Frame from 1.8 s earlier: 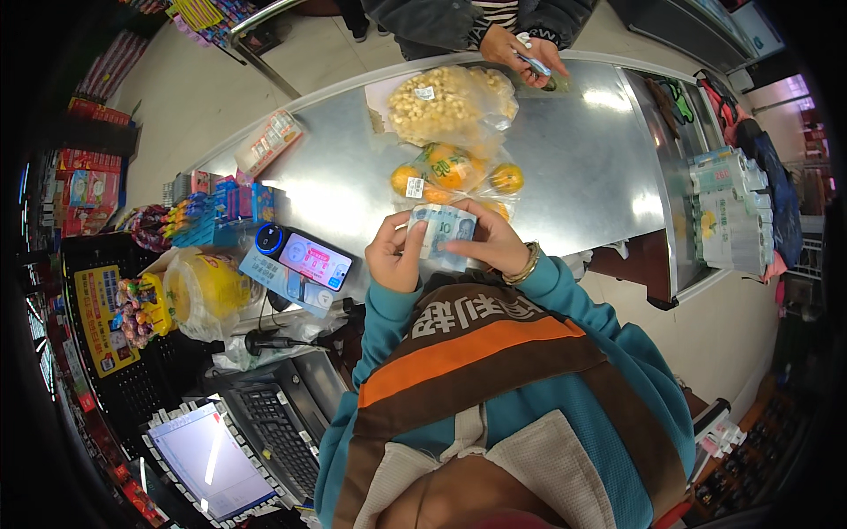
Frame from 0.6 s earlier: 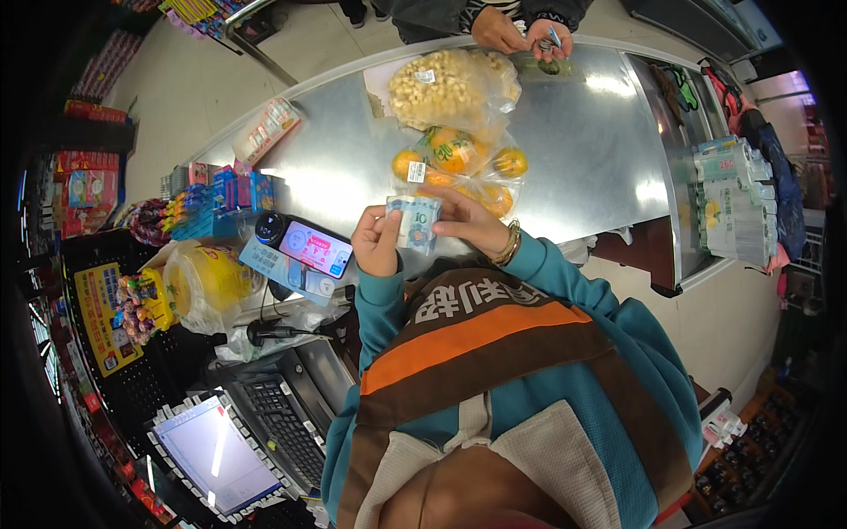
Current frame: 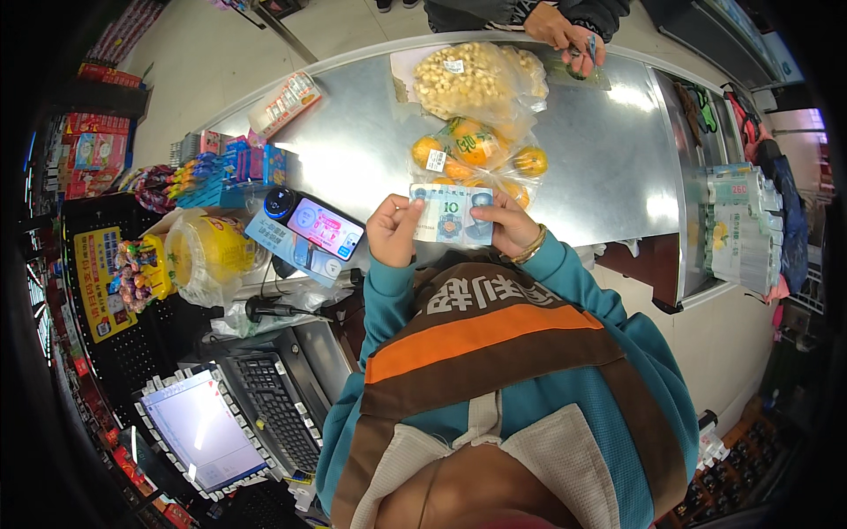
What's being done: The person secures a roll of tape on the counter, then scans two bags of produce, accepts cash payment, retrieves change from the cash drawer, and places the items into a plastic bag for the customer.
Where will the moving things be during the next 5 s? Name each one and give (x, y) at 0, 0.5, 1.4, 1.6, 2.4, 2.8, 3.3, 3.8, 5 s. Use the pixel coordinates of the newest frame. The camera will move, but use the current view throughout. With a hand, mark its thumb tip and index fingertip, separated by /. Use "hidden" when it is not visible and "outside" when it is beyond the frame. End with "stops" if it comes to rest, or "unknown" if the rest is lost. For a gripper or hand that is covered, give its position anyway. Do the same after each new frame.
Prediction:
blue 10-yuan banknotes: (450, 214) (444, 208) (471, 269) (481, 287) (424, 226) (417, 222) (387, 244) (393, 302) (391, 419)
left hand: (417, 201)/(416, 209) (397, 202)/(395, 206) (492, 258)/(503, 241) (498, 269)/(511, 248) (396, 197)/(403, 171) (383, 198)/(384, 176) (357, 223)/(361, 207) (363, 294)/(366, 268) (387, 422)/(356, 404)
right hand: (472, 209)/(460, 191) (479, 208)/(484, 193) (464, 224)/(472, 222) (468, 227)/(472, 224) (442, 238)/(449, 226) (452, 221)/(450, 216) (571, 113)/(559, 119) (571, 124)/(572, 120) (311, 369)/(288, 358)

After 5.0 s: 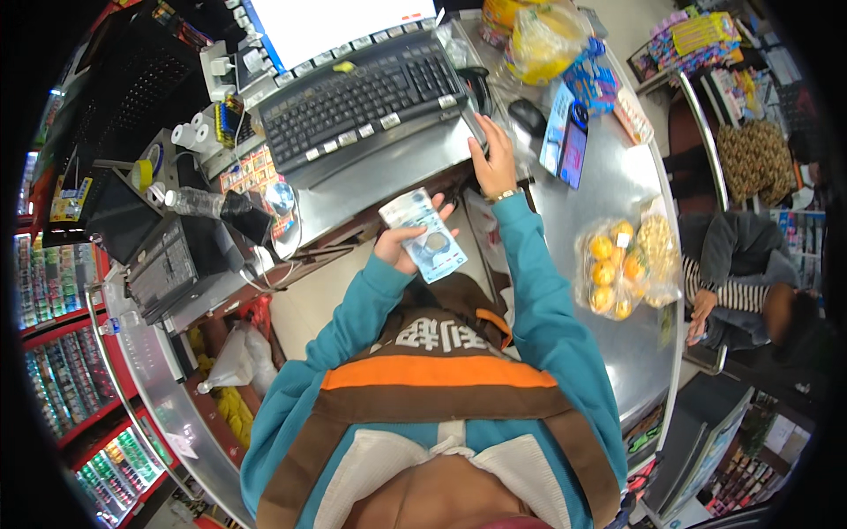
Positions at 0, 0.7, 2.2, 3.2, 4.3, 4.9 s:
blue 10-yuan banknotes: (422, 235) (339, 190) (354, 179) (366, 190) (384, 222) (406, 228)
silver coin: (435, 242) hidden (362, 175) (373, 189) hidden hidden
left hand: (425, 232)/(427, 191) (338, 169)/(347, 161) (332, 169)/(355, 148) (348, 179)/(370, 162) (373, 207)/(395, 209) (389, 219)/(379, 218)
right hand: (470, 140)/(478, 115) (443, 99)/(459, 72) (435, 109)/(437, 90) (457, 117)/(460, 93) (392, 223)/(384, 206) (428, 205)/(425, 193)

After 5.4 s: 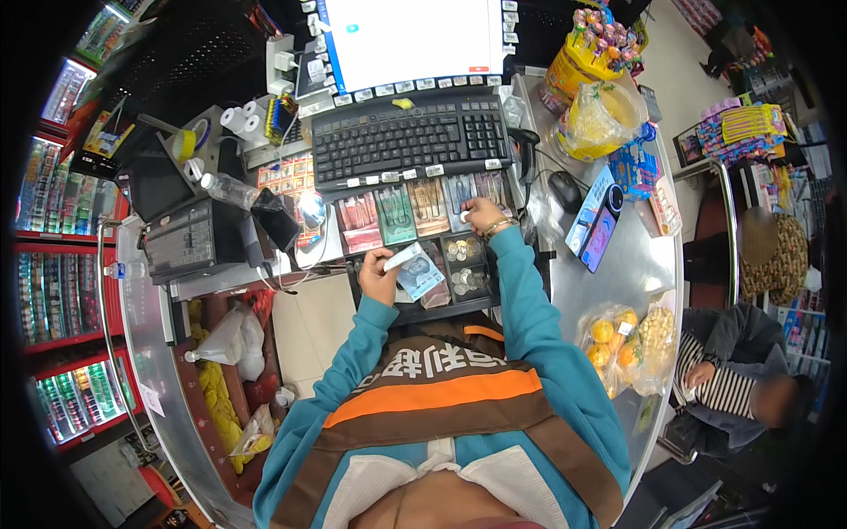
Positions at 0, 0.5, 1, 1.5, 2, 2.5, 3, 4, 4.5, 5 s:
blue 10-yuan banknotes: (414, 270) (443, 236) (466, 196) (462, 197) (462, 199) (462, 199) (462, 199) (462, 199) hidden hidden
silver coin: (464, 216) hidden hidden hidden hidden (499, 242) stops
black cash drawer: (427, 241) (427, 241) (427, 241) (427, 241) (427, 241) (427, 241) (427, 241) (442, 245) (434, 202) (433, 195)
small change coin: hidden hidden hidden hidden hidden hidden (460, 249) (579, 382) (607, 417) hidden
left hand: (398, 260)/(391, 255) (428, 220)/(429, 229) (457, 185)/(454, 193) (456, 211)/(459, 185) (452, 218)/(443, 184) (383, 270)/(382, 259) (371, 291)/(373, 282) (405, 307)/(397, 279) (404, 244)/(389, 238) (366, 157)/(357, 125)
right hand: (462, 218)/(461, 210) (510, 175)/(501, 166) (461, 220)/(460, 206) (462, 208)/(465, 196) (468, 213)/(476, 202) (492, 254)/(487, 251) (459, 254)/(459, 246) (593, 402)/(590, 409) (559, 396)/(562, 411) (492, 363)/(504, 372)

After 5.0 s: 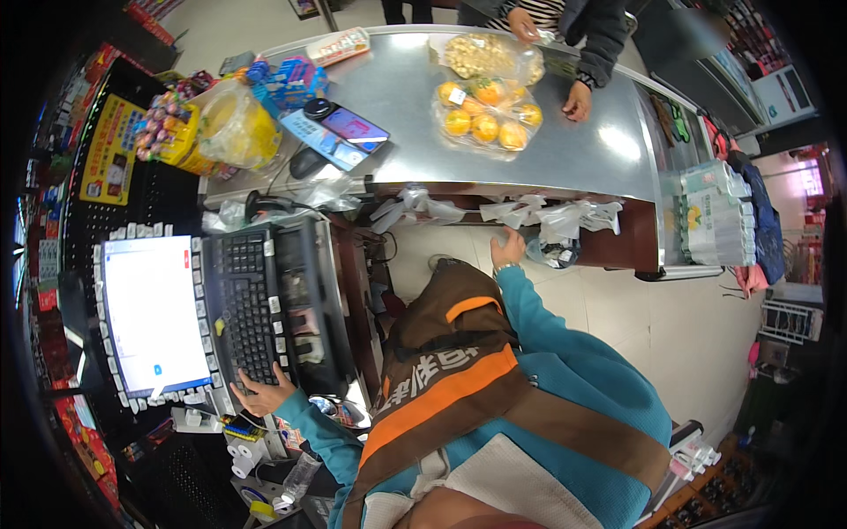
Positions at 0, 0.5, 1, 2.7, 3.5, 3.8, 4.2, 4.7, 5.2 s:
black cash drawer: (304, 302) (322, 316) (325, 304) (291, 273) stops
white paper receipt: hidden hidden (194, 390) (429, 183) (541, 118) (533, 143) (520, 167) (564, 114) (564, 114)
torn white receipt stub: hidden hidden hidden hidden hidden hidden (459, 101) (517, 121) (537, 179)
left hand: (268, 362)/(239, 370) (221, 404)/(210, 414) (201, 391)/(190, 402) (414, 198)/(405, 167) (530, 136)/(523, 107) (524, 135)/(520, 123) (472, 99)/(466, 92) (514, 125)/(506, 93) (539, 187)/(537, 147)
right hand: (491, 240)/(503, 227) (377, 347)/(366, 314) (329, 348)/(302, 319) (549, 228)/(552, 235) (542, 135)/(538, 138) (525, 140)/(515, 141) (521, 148)/(510, 148) (570, 128)/(568, 120) (570, 201)/(567, 196)

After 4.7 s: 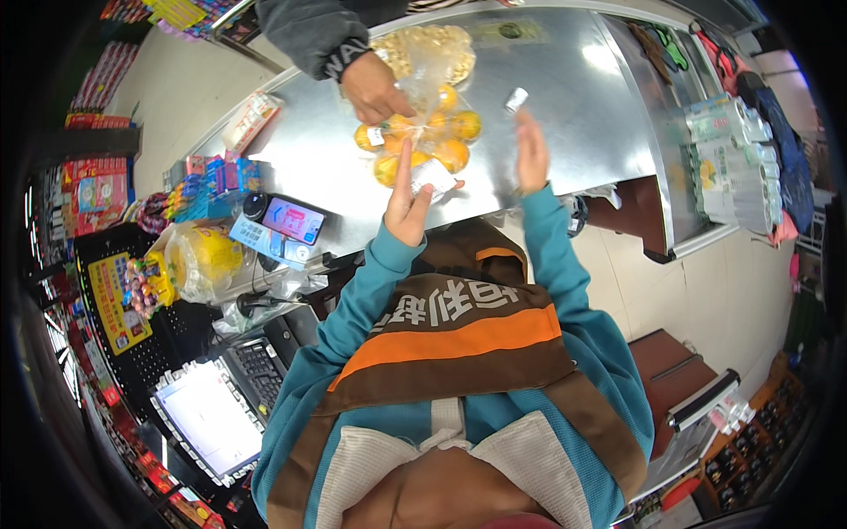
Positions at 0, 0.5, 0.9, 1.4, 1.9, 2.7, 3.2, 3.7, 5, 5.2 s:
torn white receipt stub: (434, 179) (492, 211) hidden hidden hidden hidden hidden hidden hidden hidden
clear plastic shopping bag: hidden (567, 210) (567, 210) (566, 210) (564, 206) (571, 235) (594, 251) (591, 258) (439, 237) (437, 237)
left hand: (431, 188)/(412, 144) (496, 220)/(484, 171) (485, 226)/(481, 192) (471, 226)/(468, 199) (473, 229)/(472, 206) (480, 238)/(475, 221) (548, 231)/(545, 231) (538, 254)/(529, 246) (366, 240)/(357, 231) (398, 224)/(384, 208)
right hand: (521, 132)/(518, 117) (547, 206)/(543, 198) (585, 236)/(575, 243) (540, 216)/(552, 212) (544, 213)/(553, 210) (548, 277)/(553, 277) (569, 256)/(568, 255) (522, 232)/(528, 242) (512, 199)/(527, 198) (483, 215)/(492, 210)

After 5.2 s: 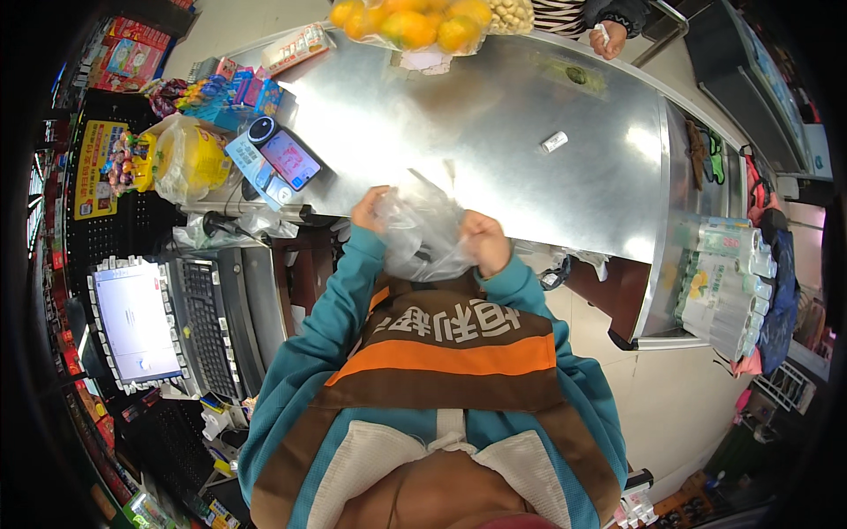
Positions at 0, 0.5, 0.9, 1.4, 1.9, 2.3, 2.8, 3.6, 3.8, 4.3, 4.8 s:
clear plastic shopping bag: (423, 231) (440, 187) (432, 156) (431, 94) (450, 112) (454, 126) (485, 111) (530, 92) (524, 114) (514, 104) (514, 104)
orange and white box: (296, 48) (296, 48) (296, 48) (296, 48) (296, 48) (296, 48) (296, 48) (296, 48) (296, 48) (294, 48) (330, 69)
left hand: (389, 206)/(382, 185) (392, 198)/(385, 175) (357, 133)/(370, 139) (328, 47)/(344, 37) (360, 40)/(372, 36) (401, 46)/(408, 48) (420, 25)/(435, 26) (452, 5)/(460, 21) (439, 32)/(445, 46) (297, 70)/(294, 63) (328, 89)/(330, 87)
right hand: (475, 232)/(485, 230) (506, 167)/(527, 139) (453, 224)/(451, 201) (495, 94)/(528, 108) (531, 101)/(561, 112) (540, 121)/(569, 128) (586, 113)/(605, 119) (632, 132)/(634, 133) (636, 137)/(641, 144) (584, 150)/(580, 144) (433, 145)/(425, 143)

